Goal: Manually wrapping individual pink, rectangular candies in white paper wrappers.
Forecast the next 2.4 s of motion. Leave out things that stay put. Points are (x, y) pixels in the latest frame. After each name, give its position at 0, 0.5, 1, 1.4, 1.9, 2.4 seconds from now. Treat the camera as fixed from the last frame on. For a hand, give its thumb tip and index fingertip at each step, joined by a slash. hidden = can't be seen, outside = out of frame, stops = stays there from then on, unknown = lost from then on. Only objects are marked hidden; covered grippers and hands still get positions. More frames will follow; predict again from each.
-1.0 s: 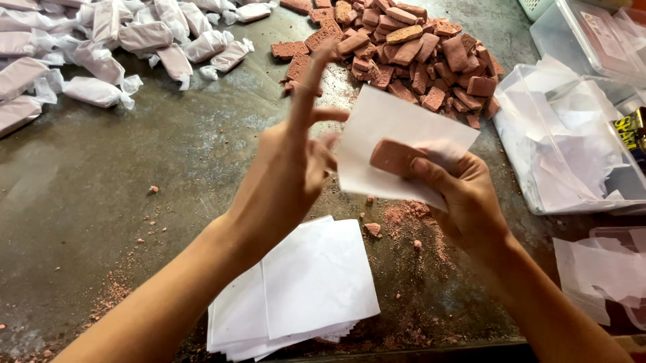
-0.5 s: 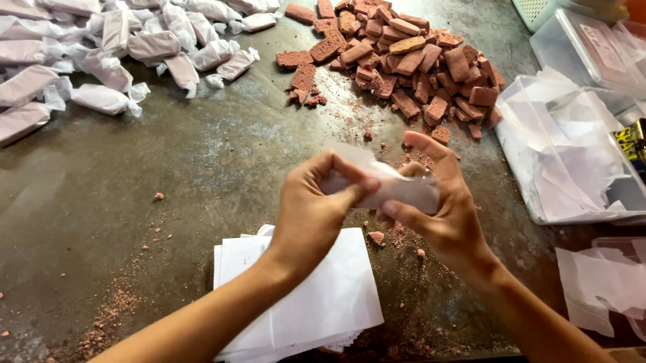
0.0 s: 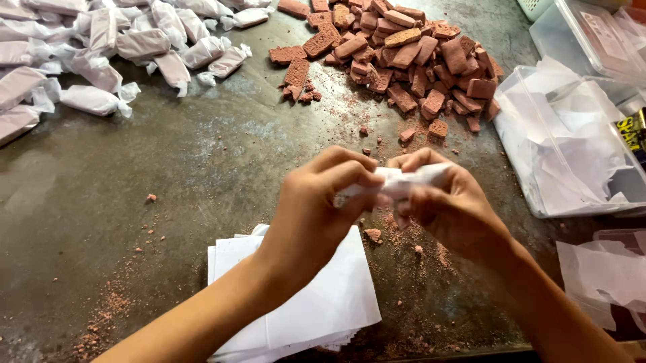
white paper wrapper: (394, 182) (401, 180) (401, 199) hidden hidden hidden
white paper wrapper: (325, 286) (325, 286) (325, 286) (326, 281) (317, 245) (338, 204)
pink rectangular candy: (433, 103) (433, 103) (433, 103) (433, 103) (433, 103) (472, 113)
left hand: (389, 198)/(382, 186) (376, 200)/(395, 160) (391, 222)/(378, 211) (327, 258)/(307, 228) (298, 195)/(303, 202) (306, 182)/(312, 186)
right hand: (418, 194)/(412, 179) (426, 174)/(436, 168) (407, 183)/(412, 178) (459, 148)/(439, 121) (443, 132)/(427, 127) (471, 119)/(472, 112)

